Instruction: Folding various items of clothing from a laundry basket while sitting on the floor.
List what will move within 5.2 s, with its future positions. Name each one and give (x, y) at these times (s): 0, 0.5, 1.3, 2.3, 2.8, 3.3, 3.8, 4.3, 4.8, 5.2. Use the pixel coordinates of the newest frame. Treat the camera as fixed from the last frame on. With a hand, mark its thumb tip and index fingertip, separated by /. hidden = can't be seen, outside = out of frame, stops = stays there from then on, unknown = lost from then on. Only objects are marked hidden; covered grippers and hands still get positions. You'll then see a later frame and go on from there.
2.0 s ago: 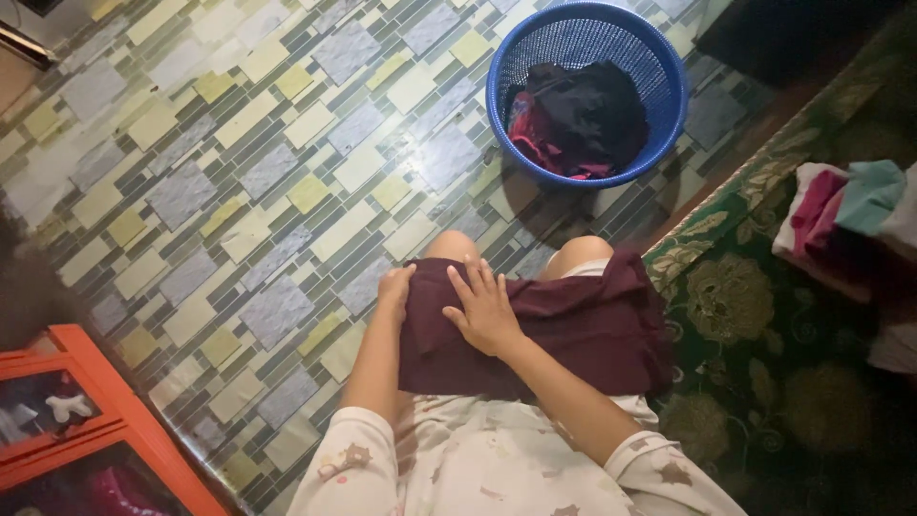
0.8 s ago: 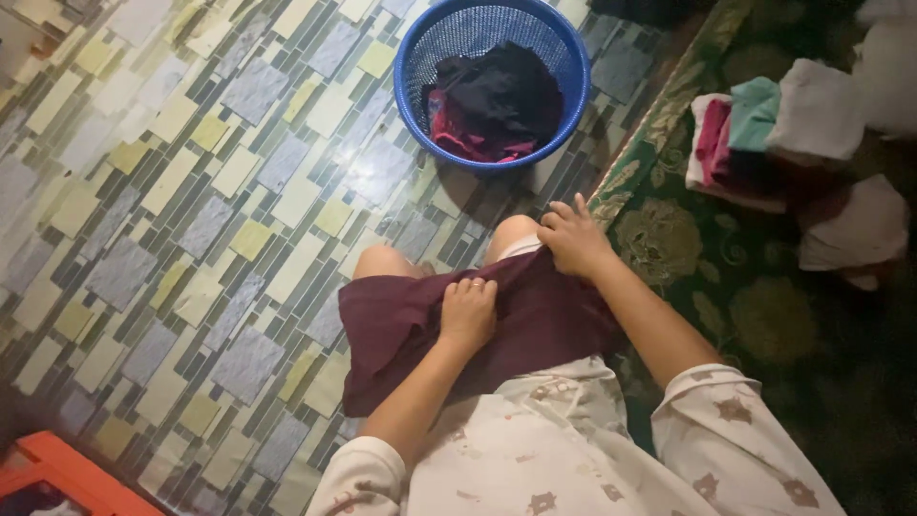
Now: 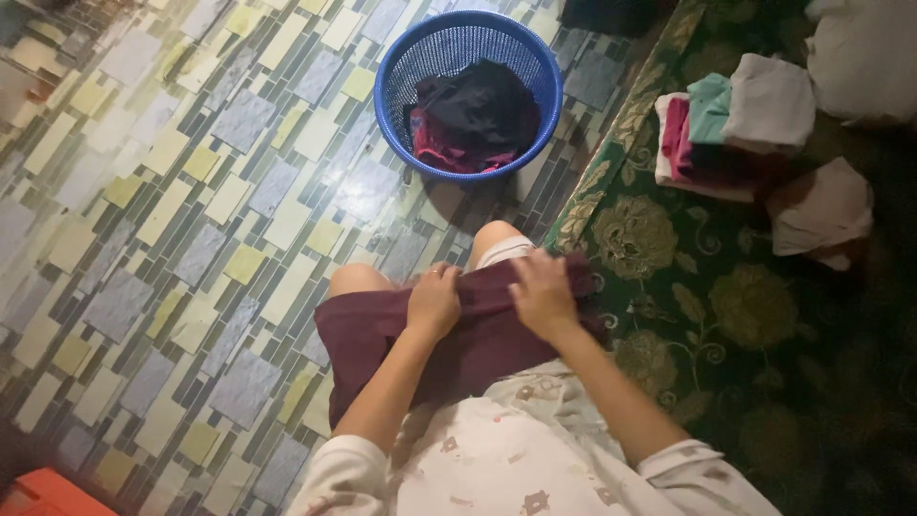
maroon shirt: (461, 337) (453, 334) (434, 339) (434, 341) (464, 307) (521, 301) (444, 338) (440, 322) (445, 321) (452, 321)
left hand: (454, 285)/(457, 269) (450, 293)/(442, 279) (511, 278)/(502, 251) (533, 280)/(532, 265) (521, 225)/(505, 209) (576, 284)/(557, 257) (358, 268)/(407, 268) (379, 312)/(393, 293) (440, 307)/(427, 281) (438, 307)/(413, 283)
right hand: (514, 287)/(518, 258) (547, 270)/(562, 248) (548, 284)/(563, 275) (540, 299)/(535, 282) (590, 255)/(570, 243) (690, 238)/(662, 222) (432, 297)/(428, 269) (481, 345)/(486, 300) (459, 300)/(476, 264) (506, 298)/(532, 282)

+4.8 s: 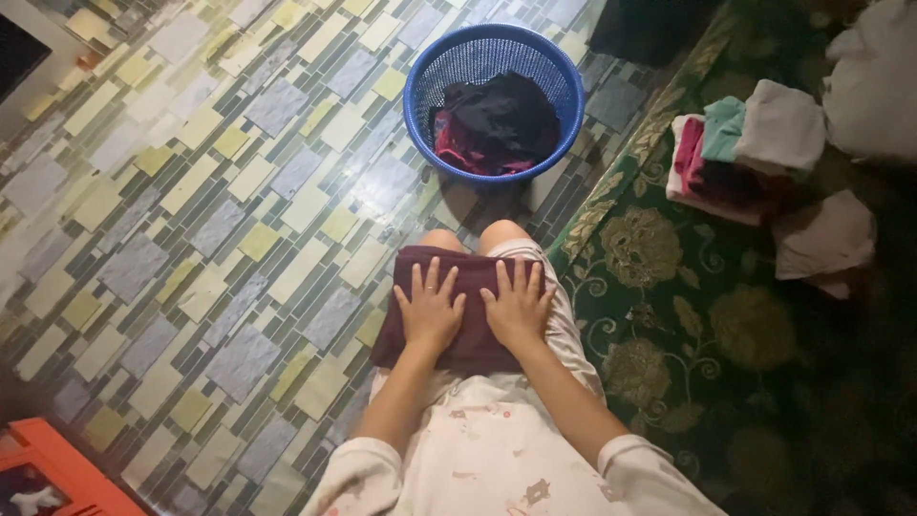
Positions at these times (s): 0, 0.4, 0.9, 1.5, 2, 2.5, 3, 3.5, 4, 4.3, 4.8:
maroon shirt: (466, 311) (478, 312) (497, 303) (769, 255) (699, 295) (697, 294) (675, 300) (629, 272) stops
black T-shirt: (504, 115) (504, 115) (504, 115) (504, 115) (504, 115) (504, 115) (504, 115) (504, 115) (504, 115) (504, 115) (506, 96)
left hand: (464, 296)/(453, 269) (461, 295)/(438, 270) (492, 276)/(474, 268) (601, 223)/(646, 228) (591, 324)/(584, 305) (612, 331)/(605, 320) (586, 337)/(578, 325) (565, 231)/(565, 190) (488, 195)/(491, 178) (481, 178)/(482, 165) (485, 175)/(483, 161)
right hand: (482, 292)/(502, 259) (527, 296)/(554, 283) (533, 292)/(529, 282) (644, 345)/(649, 335) (623, 293)/(641, 260) (623, 285)/(647, 249) (616, 287)/(639, 251) (565, 211)/(573, 179) (507, 179)/(507, 164) (493, 158)/(495, 147) (496, 135)/(499, 130)

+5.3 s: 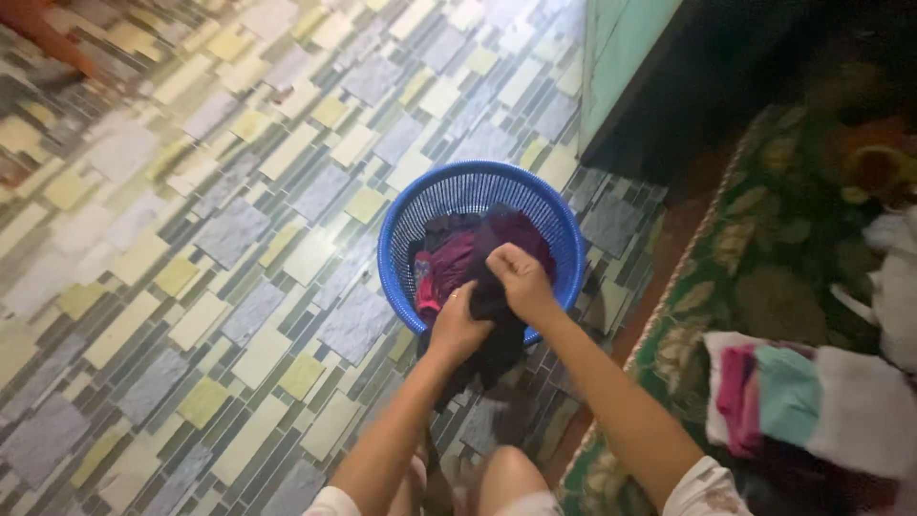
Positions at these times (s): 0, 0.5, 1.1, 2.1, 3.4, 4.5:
black T-shirt: (490, 308) (522, 425) (438, 504) (424, 495) outside outside
left hand: (485, 317)/(471, 277) (512, 387)/(496, 352) outside/(352, 473) (213, 420)/(219, 401) outside (326, 405)/(325, 393)
right hand: (487, 261)/(489, 264) (519, 358)/(512, 365) (552, 418)/(546, 380) outside (599, 497)/(593, 487) outside

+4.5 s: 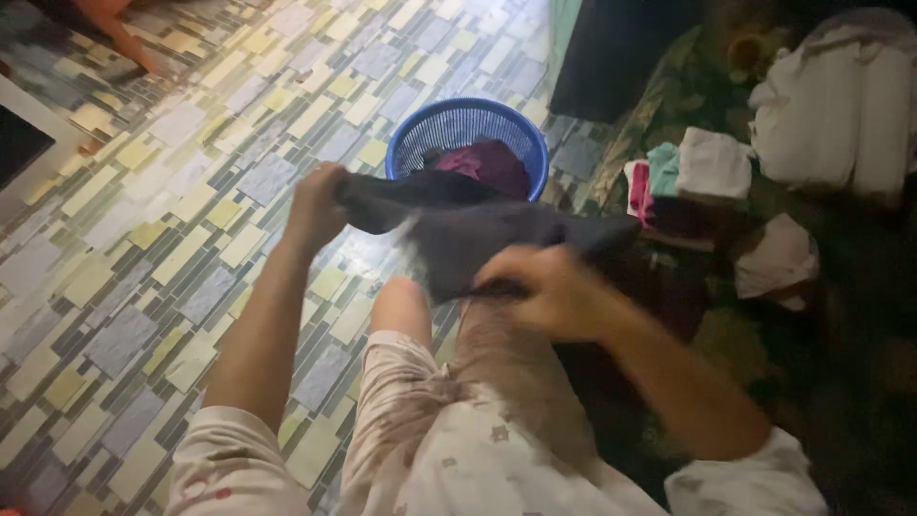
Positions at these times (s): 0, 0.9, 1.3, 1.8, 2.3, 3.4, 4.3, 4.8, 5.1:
black T-shirt: (480, 236) (457, 331) (455, 332) (462, 323) (442, 238) (446, 334) (447, 355) (443, 330) (450, 330)
left hand: (345, 198)/(345, 185) (347, 366)/(333, 362) (345, 377)/(336, 386) (303, 332)/(304, 343) (215, 217)/(233, 219) (410, 398)/(397, 379) (302, 445)/(322, 436) (378, 333)/(368, 303) (332, 344)/(320, 334)
right hand: (506, 314)/(484, 280) (576, 347)/(586, 332) (581, 343)/(593, 339) (616, 314)/(621, 320) (643, 197)/(636, 199) (564, 378)/(559, 369) (617, 402)/(612, 388) (547, 320)/(552, 301) (566, 334)/(569, 304)

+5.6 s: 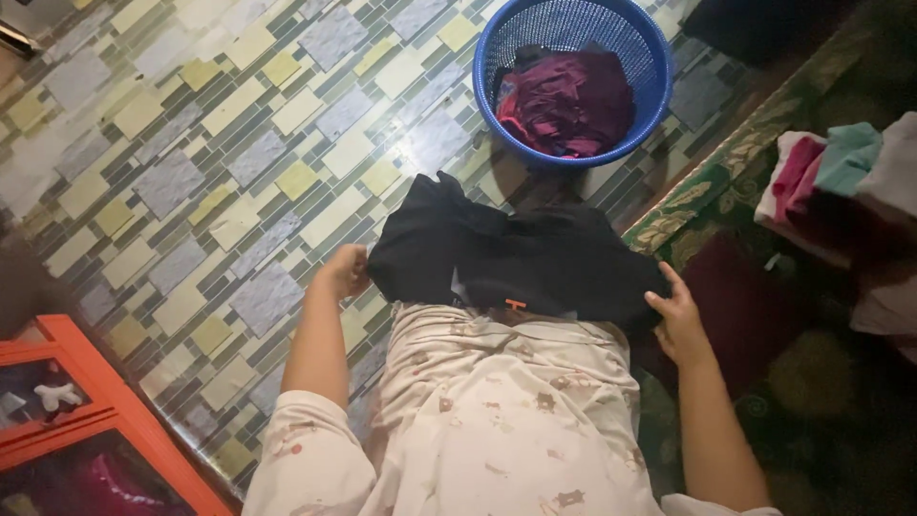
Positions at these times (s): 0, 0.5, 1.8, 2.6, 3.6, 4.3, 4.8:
black T-shirt: (513, 261) (524, 203) (516, 285) (519, 289) (514, 284) stops
left hand: (370, 253)/(368, 263) (335, 155)/(335, 169) (364, 330)/(353, 310) (406, 282)/(390, 266) (379, 311)/(377, 308) (380, 314)/(369, 296) (431, 326)/(417, 287)
right hand: (646, 296)/(657, 261) (734, 214)/(731, 195) (671, 339)/(662, 322) (472, 292)/(473, 266) (441, 327)/(434, 319) (449, 365)/(412, 334) (437, 344)/(429, 302)

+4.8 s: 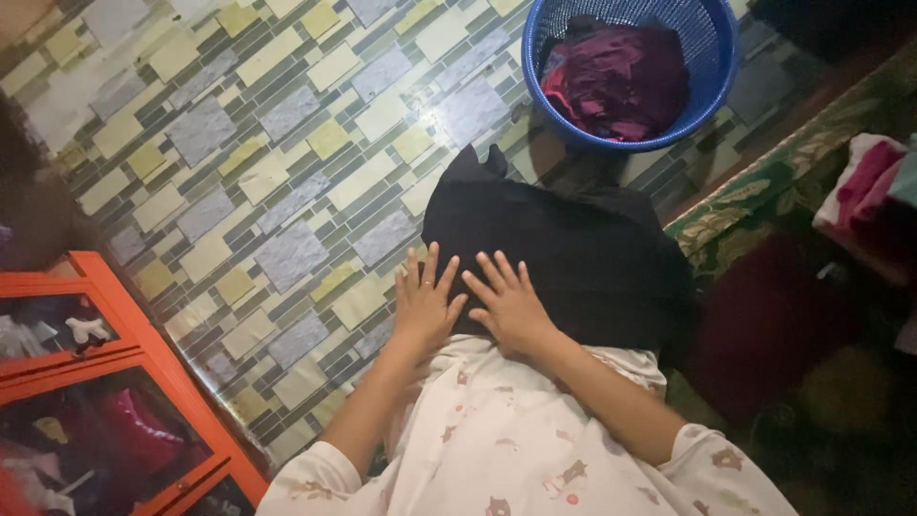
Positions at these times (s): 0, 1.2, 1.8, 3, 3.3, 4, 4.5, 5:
black T-shirt: (552, 262) (530, 291) (533, 279) (539, 292) (539, 288) (541, 282) (539, 290) (542, 292)
left hand: (465, 294)/(455, 254) (457, 201)/(444, 205) (439, 179)/(441, 180) (427, 220)/(426, 235) (414, 212)/(415, 228) (428, 223)/(419, 211) (445, 247)/(451, 273) (429, 239)/(432, 233)
right hand: (471, 313)/(467, 270) (596, 212)/(597, 212) (599, 198)/(606, 196) (529, 224)/(533, 228) (523, 221)/(537, 227) (496, 278)/(483, 266) (487, 303)/(485, 292) (481, 243)/(491, 225)

